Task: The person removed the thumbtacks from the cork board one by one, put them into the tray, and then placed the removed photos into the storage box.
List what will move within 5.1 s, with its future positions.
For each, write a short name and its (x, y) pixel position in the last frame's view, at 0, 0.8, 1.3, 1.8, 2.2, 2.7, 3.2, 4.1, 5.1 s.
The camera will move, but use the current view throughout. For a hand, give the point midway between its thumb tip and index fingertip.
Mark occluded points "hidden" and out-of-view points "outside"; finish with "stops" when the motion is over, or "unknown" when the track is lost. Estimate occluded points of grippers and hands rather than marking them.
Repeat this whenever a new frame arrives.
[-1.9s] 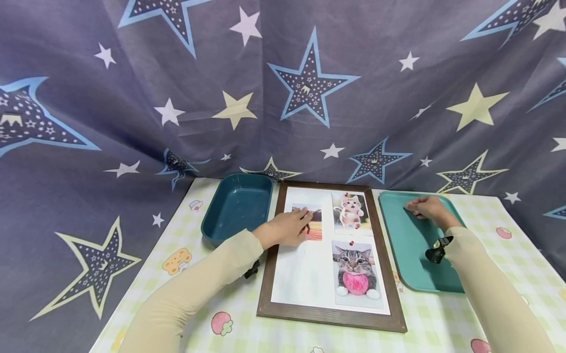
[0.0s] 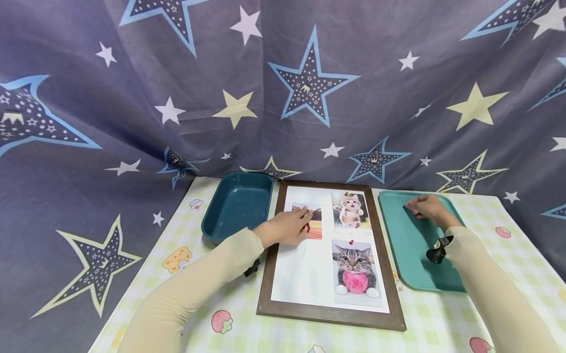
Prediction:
right hand: (398, 204) (395, 191) (367, 177) (340, 178) (327, 186) (318, 195) (315, 196) (312, 195) (314, 204)

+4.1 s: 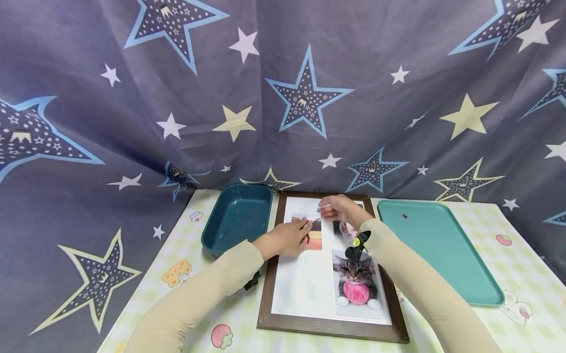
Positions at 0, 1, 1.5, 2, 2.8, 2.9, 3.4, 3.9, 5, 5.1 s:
photo of a runner on a track: (307, 232) (307, 232) (307, 232) (307, 232) (306, 233) (306, 233) (307, 232) (305, 233) (304, 213) (305, 211)
right hand: (312, 205) (314, 213) (313, 217) (312, 222) (312, 221) (311, 222) (311, 221) (310, 220) (311, 205) (312, 203)

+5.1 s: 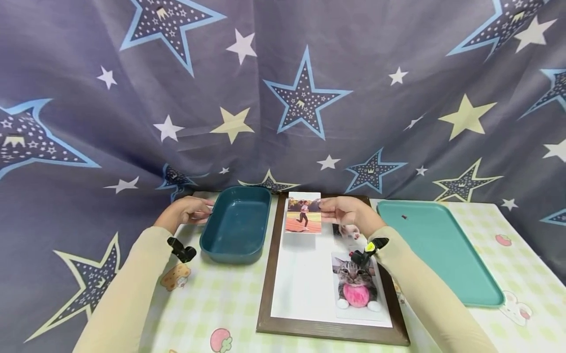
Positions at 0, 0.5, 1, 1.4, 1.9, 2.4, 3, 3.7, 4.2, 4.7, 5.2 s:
photo of a runner on a track: (303, 213) (300, 207) (281, 200) (273, 198) (257, 204) (247, 207) (248, 211) stops
right hand: (310, 204) (305, 198) (288, 191) (280, 187) (264, 192) (254, 196) (252, 200) stops

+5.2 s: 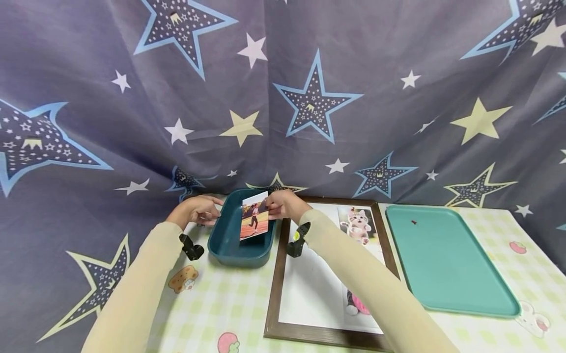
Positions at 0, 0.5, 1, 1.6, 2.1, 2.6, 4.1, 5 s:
photo of a runner on a track: (255, 216) (254, 216) (253, 217) (251, 219) (252, 221) (251, 221) (244, 225) (243, 229)

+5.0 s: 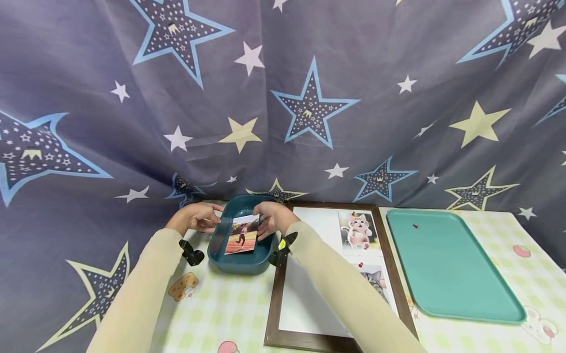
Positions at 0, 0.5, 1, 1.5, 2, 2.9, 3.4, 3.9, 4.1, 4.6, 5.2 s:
left hand: (215, 215) (215, 215) (216, 215) (216, 214) (216, 215) (214, 216) (230, 192) (306, 202) (326, 210) (345, 226) (347, 236)
right hand: (251, 216) (251, 217) (251, 218) (251, 217) (249, 217) (248, 216) (268, 204) (312, 191) (328, 187) (345, 190) (349, 200)

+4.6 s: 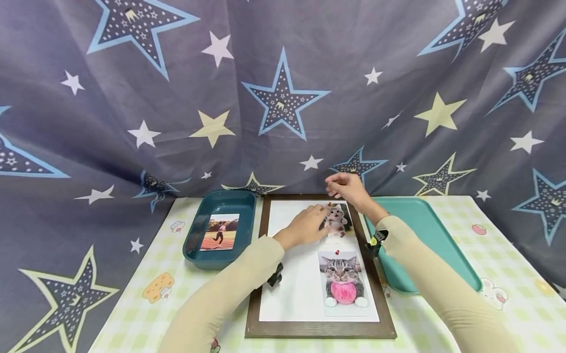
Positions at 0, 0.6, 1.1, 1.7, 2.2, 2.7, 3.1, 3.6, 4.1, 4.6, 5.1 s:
left hand: (321, 217) (324, 227) (324, 226) (324, 226) (324, 227) (325, 227) (325, 227) (324, 226) (325, 229) stops
right hand: (320, 182) (325, 192) (323, 201) (321, 204) stops

